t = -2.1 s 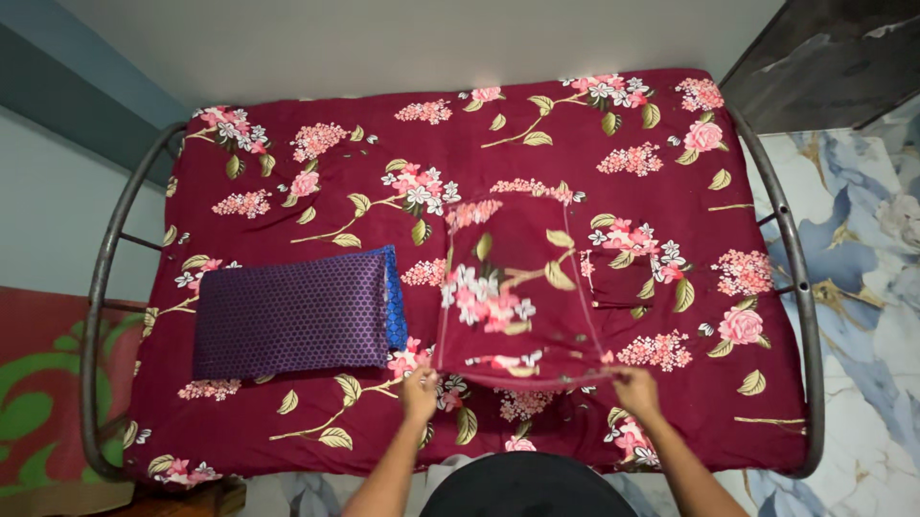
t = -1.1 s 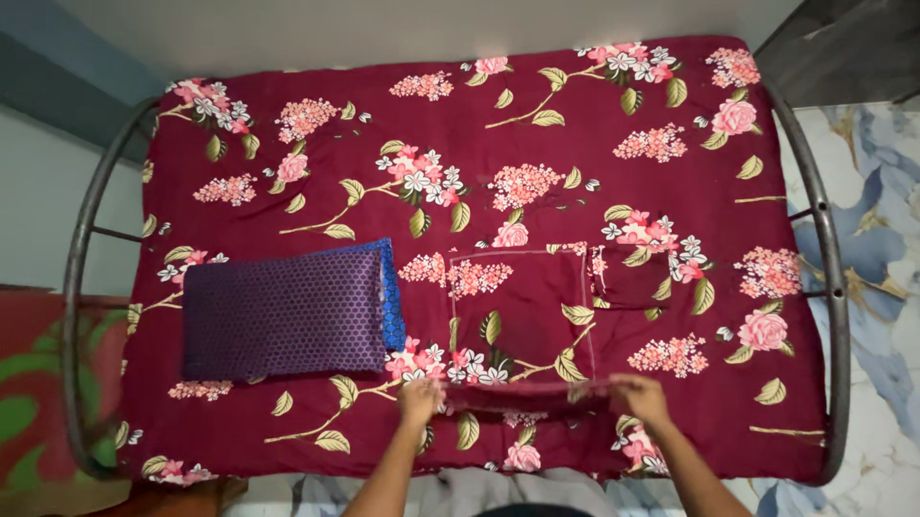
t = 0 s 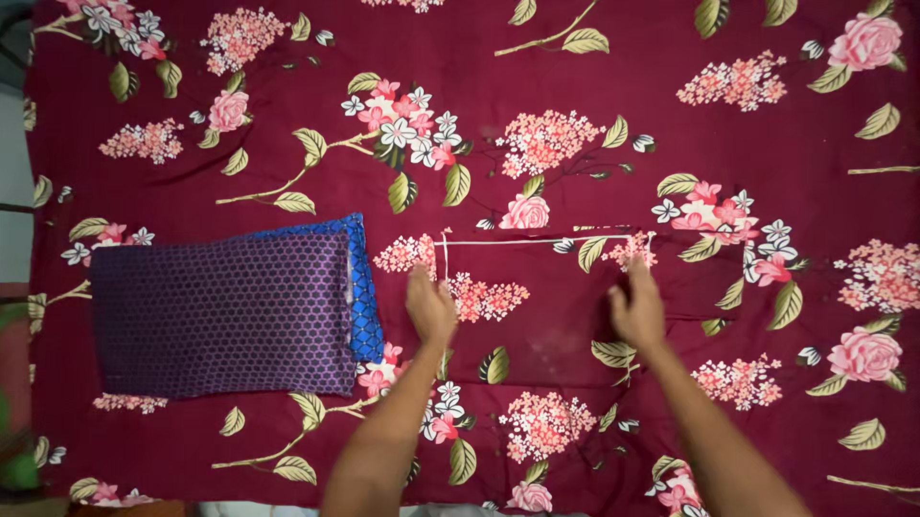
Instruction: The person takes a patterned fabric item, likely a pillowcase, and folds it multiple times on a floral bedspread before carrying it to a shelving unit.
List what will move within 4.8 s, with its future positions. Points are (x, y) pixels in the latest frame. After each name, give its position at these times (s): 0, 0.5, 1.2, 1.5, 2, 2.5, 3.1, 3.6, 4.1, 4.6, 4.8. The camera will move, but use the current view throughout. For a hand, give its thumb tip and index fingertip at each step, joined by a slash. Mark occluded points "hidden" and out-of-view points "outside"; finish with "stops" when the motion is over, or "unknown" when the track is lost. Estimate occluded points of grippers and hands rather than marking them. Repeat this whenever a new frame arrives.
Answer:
maroon floral pillowcase with white piping: (538, 309) (535, 308) (538, 308) (534, 305) (535, 307) (532, 338) (534, 361) (533, 342) stops
left hand: (443, 285)/(424, 263) (525, 282)/(502, 249) (506, 275)/(479, 233) (507, 345)/(483, 315) (451, 371)/(435, 367) (441, 399)/(445, 413) (425, 389)/(423, 387) (430, 312)/(434, 311) (446, 315)/(435, 298) (532, 344)/(511, 309) (527, 353)/(496, 305)
right hand: (615, 286)/(631, 254) (532, 287)/(544, 252) (564, 276)/(606, 231) (549, 351)/(565, 315) (621, 376)/(649, 370) (625, 407)/(634, 409) (643, 401)/(640, 393) (625, 318)/(626, 305) (612, 323)/(634, 297) (492, 352)/(504, 308) (513, 347)/(526, 310)

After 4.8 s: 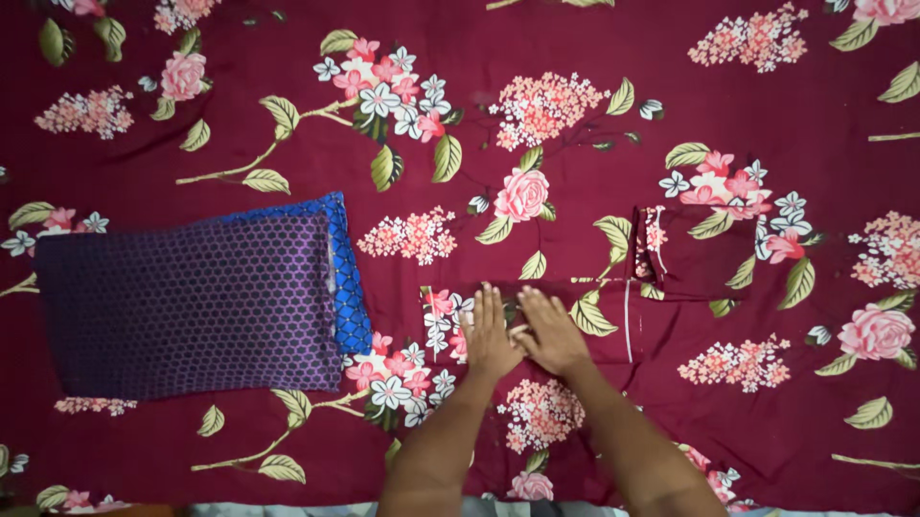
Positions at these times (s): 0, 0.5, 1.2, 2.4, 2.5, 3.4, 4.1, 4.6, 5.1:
maroon floral pillowcase with white piping: (529, 322) (531, 320) (530, 319) (572, 430) (590, 427) (550, 460) (578, 289) (540, 402) (537, 346)
left hand: (526, 337)/(492, 287) (511, 336)/(458, 278) (519, 383)/(503, 370) (512, 411)/(525, 378) (537, 421)/(544, 360) (487, 459)/(493, 442) (507, 397)/(535, 356) (519, 492)/(525, 469) (508, 339)/(507, 320)
right hand: (512, 332)/(525, 292) (578, 310)/(607, 269) (609, 303)/(622, 279) (639, 465)/(615, 405) (652, 431)/(624, 398) (582, 463)/(571, 453) (640, 383)/(624, 342) (584, 493)/(570, 464) (573, 344)/(575, 326)

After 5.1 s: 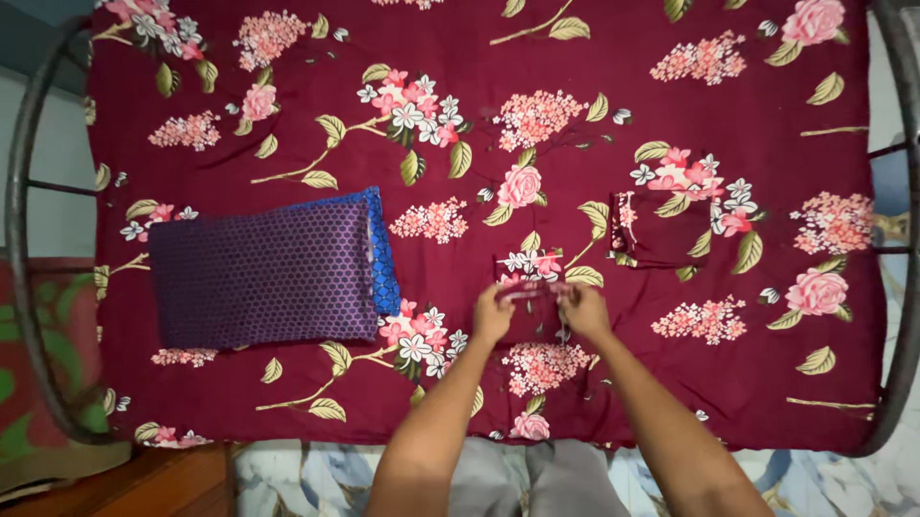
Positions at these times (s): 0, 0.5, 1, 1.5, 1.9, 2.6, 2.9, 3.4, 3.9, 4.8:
maroon floral pillowcase with white piping: (533, 302) (528, 290) (530, 293) (529, 288) (531, 298) (601, 307) (662, 250) (655, 233) (657, 233) (647, 298)
left hand: (510, 296)/(509, 281) (506, 320)/(490, 299) (508, 316)/(500, 324) (522, 313)/(517, 274) (520, 310)/(498, 293) (566, 301)/(561, 297) (627, 259)/(605, 234) (610, 241)/(592, 223) (622, 233)/(606, 222) (620, 298)/(610, 278)
right hand: (563, 299)/(565, 287) (555, 331)/(573, 310) (561, 324)/(572, 326) (534, 318)/(535, 283) (555, 319)/(573, 307) (624, 304)/(626, 293) (703, 246)/(703, 231) (693, 242)/(715, 235) (696, 244)/(705, 247) (681, 310)/(681, 311)

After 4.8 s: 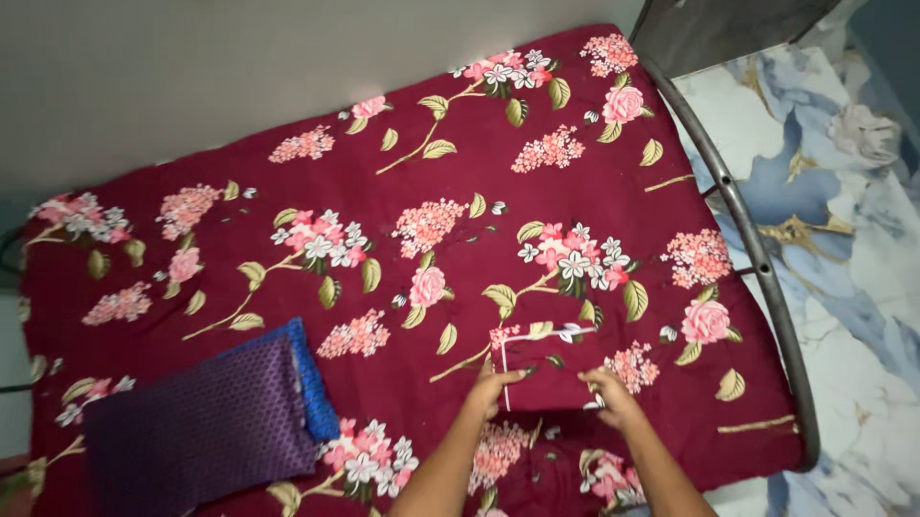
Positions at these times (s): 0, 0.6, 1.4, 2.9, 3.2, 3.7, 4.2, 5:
maroon floral pillowcase with white piping: (549, 369) (502, 410) (338, 471) outside outside outside outside outside
left hand: (523, 376)/(516, 357) (459, 409)/(462, 385) (263, 465)/(281, 437) outside outside outside outside outside
right hand: (580, 374)/(583, 374) (552, 405)/(549, 388) (392, 414)/(384, 399) outside outside outside outside outside

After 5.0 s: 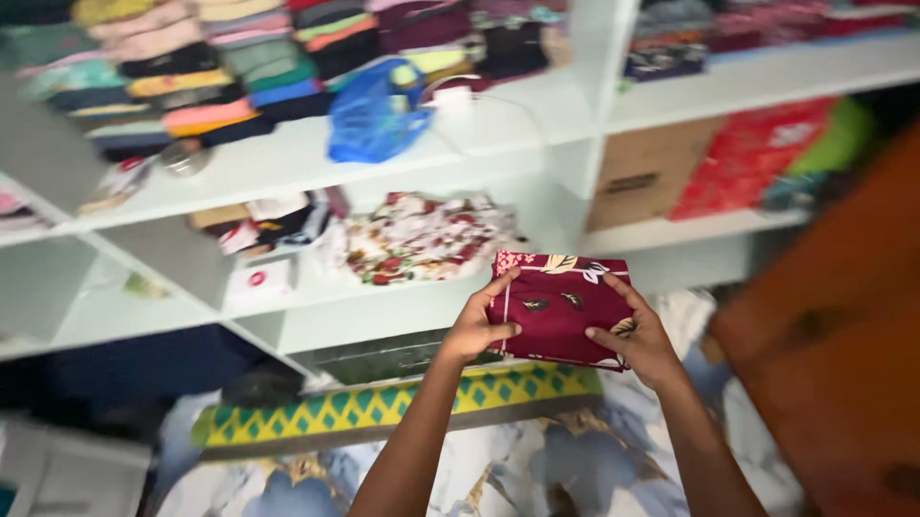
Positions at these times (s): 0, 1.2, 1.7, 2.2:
maroon floral pillowcase with white piping: (561, 312) (256, 155) (262, 140) (244, 128)
left hand: (515, 332)/(519, 271) (229, 185)/(215, 141) (241, 160)/(222, 133) (316, 121)/(310, 101)
right hand: (590, 335)/(605, 278) (295, 167)/(302, 126) (299, 148)/(313, 123) (328, 133)/(345, 95)

